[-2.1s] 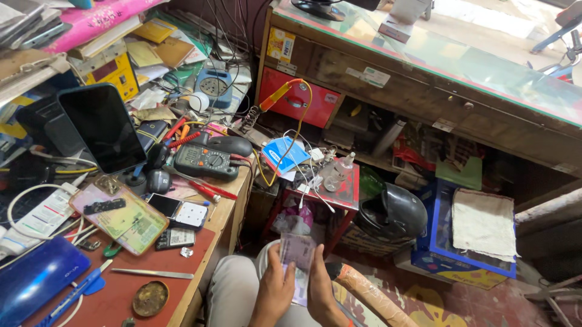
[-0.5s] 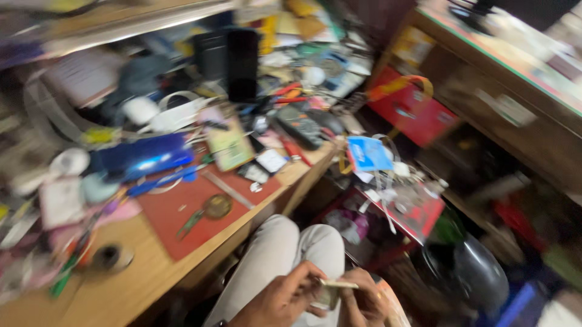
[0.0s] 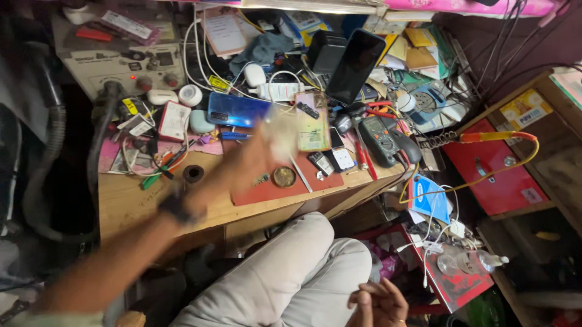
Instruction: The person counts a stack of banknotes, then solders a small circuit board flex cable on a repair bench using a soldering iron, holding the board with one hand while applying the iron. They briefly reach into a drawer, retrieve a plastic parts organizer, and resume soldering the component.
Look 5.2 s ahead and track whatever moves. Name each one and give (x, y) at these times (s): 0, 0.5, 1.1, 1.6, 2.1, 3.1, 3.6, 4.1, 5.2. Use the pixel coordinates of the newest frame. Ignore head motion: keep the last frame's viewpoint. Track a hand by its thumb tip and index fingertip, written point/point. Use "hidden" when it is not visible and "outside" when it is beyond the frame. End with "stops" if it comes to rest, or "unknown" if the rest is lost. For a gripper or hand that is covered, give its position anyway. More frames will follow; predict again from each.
stack of banknotes: (282, 134) (227, 46) hidden hidden hidden hidden hidden hidden hidden
orange and yellow soldering iron: (467, 137) (467, 137) (467, 137) (466, 142) (435, 172) (370, 237) (355, 245) (346, 237) (357, 259)
left hand: (284, 137)/(285, 124) (237, 31)/(240, 45) (245, 197)/(241, 179) (246, 199)/(241, 187) (237, 206)/(242, 189) (251, 187)/(254, 170) (253, 181)/(255, 174) (257, 183)/(258, 173) (260, 186)/(260, 174)
right hand: (365, 285)/(387, 274) (379, 276)/(391, 268) (417, 188)/(426, 184) (489, 131)/(478, 128) unknown

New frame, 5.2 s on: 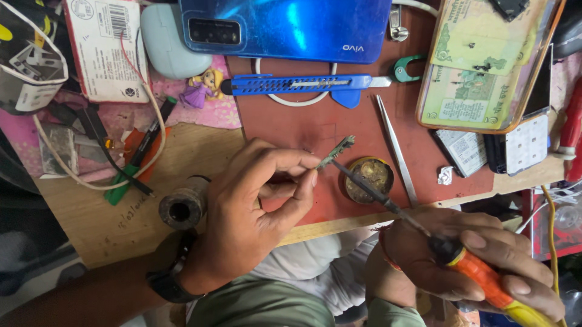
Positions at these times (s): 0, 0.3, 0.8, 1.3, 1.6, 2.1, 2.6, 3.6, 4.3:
orange and yellow soldering iron: (452, 253) (454, 254) (456, 254) (458, 255) (458, 256) (460, 259) (460, 257) (463, 261) (463, 263)
small green circuit board: (336, 152) (338, 154) (341, 156) (344, 157) (345, 159) (347, 161) (349, 162) (352, 165) (353, 167)
left hand: (311, 175)/(312, 156) (313, 178)/(314, 159) (316, 181)/(318, 161) (318, 184)/(320, 163) (319, 184)/(322, 164) (321, 185)/(324, 165) (322, 188)/(326, 167) (325, 189)/(330, 169) (327, 191)/(330, 173)
right hand: (481, 271)/(485, 257) (475, 262)/(480, 251) (475, 278)/(498, 260) (477, 282)/(509, 262) (477, 275)/(503, 258) (487, 284)/(519, 258) (489, 286)/(496, 269) (497, 294)/(507, 268) (495, 298)/(491, 271)

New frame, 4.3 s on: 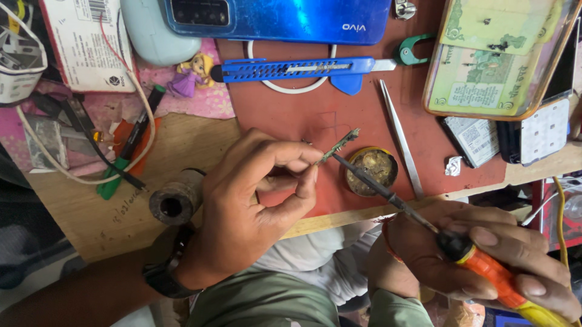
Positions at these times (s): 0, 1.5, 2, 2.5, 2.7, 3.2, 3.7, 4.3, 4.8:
orange and yellow soldering iron: (461, 249) (460, 252) (488, 254) (500, 240) (502, 235) (521, 232) (508, 237) (431, 254) (418, 253)
small green circuit board: (339, 144) (343, 148) (318, 141) (298, 155) (280, 166) (314, 182) (309, 181) (309, 164) (309, 164)
left hand: (313, 172)/(314, 150) (315, 175)/(317, 154) (306, 170)/(310, 109) (313, 176)/(289, 126) (308, 168)/(300, 133) (316, 202)/(318, 166) (292, 200)/(294, 178) (287, 185)/(285, 166) (286, 185)/(283, 167)
right hand: (493, 286)/(490, 258) (482, 289)/(496, 261) (484, 260)/(518, 290) (487, 241)/(525, 276) (495, 242)/(533, 272) (510, 223)/(561, 272) (505, 226)/(539, 275) (431, 244)/(449, 248) (431, 252)/(438, 251)

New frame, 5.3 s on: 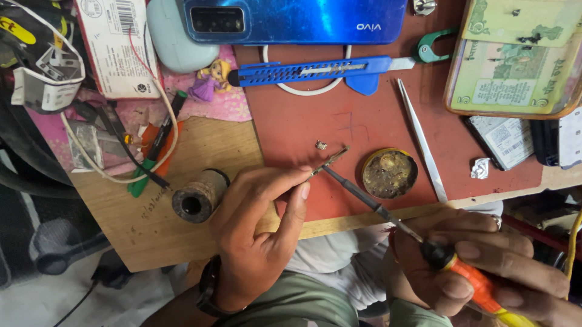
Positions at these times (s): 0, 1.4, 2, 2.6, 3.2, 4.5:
right hand: (469, 240)/(478, 237) (458, 268)/(464, 247) (456, 249)/(467, 246) (477, 291)/(469, 266) (465, 287)/(479, 253) (453, 291)/(461, 260)

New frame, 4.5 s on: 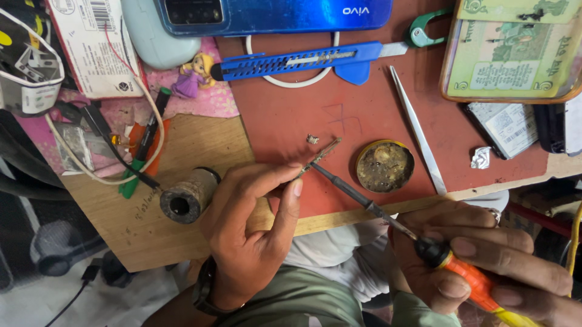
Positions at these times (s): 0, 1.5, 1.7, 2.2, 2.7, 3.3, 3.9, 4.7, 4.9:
orange and yellow soldering iron: (438, 254) (441, 256) (440, 255) (444, 255) (470, 259) (534, 262) outside outside (573, 264)
small green circuit board: (320, 156) (320, 157) (320, 157) (320, 157) (315, 162) (314, 169) (309, 175) (306, 184) (306, 184)
left hand: (292, 181)/(290, 162) (293, 180)/(290, 164) (294, 180)/(290, 164) (293, 180)/(289, 164) (293, 182)/(287, 163) (290, 182)/(286, 167) (303, 194)/(297, 168) (149, 224)/(122, 182) (193, 224)/(168, 185)
right hand: (455, 281)/(463, 248) (480, 263)/(516, 267) (475, 262)/(520, 265) (465, 243)/(479, 240) (525, 255)/(499, 249) (534, 254)/(581, 289) outside outside/(557, 252) outside/(545, 250)

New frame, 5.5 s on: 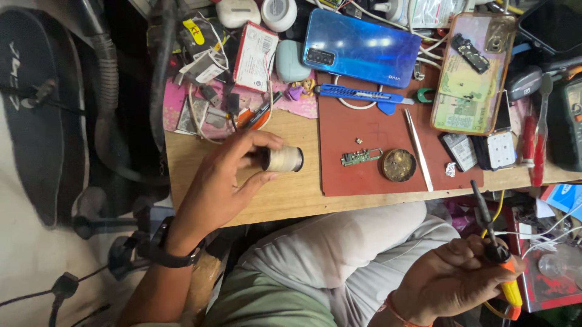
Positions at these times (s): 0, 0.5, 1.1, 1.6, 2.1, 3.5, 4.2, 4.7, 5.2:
orange and yellow soldering iron: (500, 256) (498, 256) (422, 216) (419, 220) (433, 231) (448, 219) (412, 217) stops
solder wire spool: (283, 159) (284, 172) (294, 165) (287, 176) (294, 171) (290, 169) (288, 175) stops
left hand: (272, 177)/(274, 146) (266, 185)/(272, 176) (272, 188)/(291, 186) (295, 186)/(300, 154) (301, 179)/(299, 167) (289, 183)/(299, 149) (283, 184)/(295, 154) (286, 185)/(297, 157) (286, 186)/(299, 158)
right hand: (514, 278)/(490, 256) (511, 277)/(491, 253) (430, 227)/(441, 219) (424, 229)/(437, 223) (442, 242)/(450, 233) (475, 220)/(450, 207) (433, 216)/(436, 218) stops

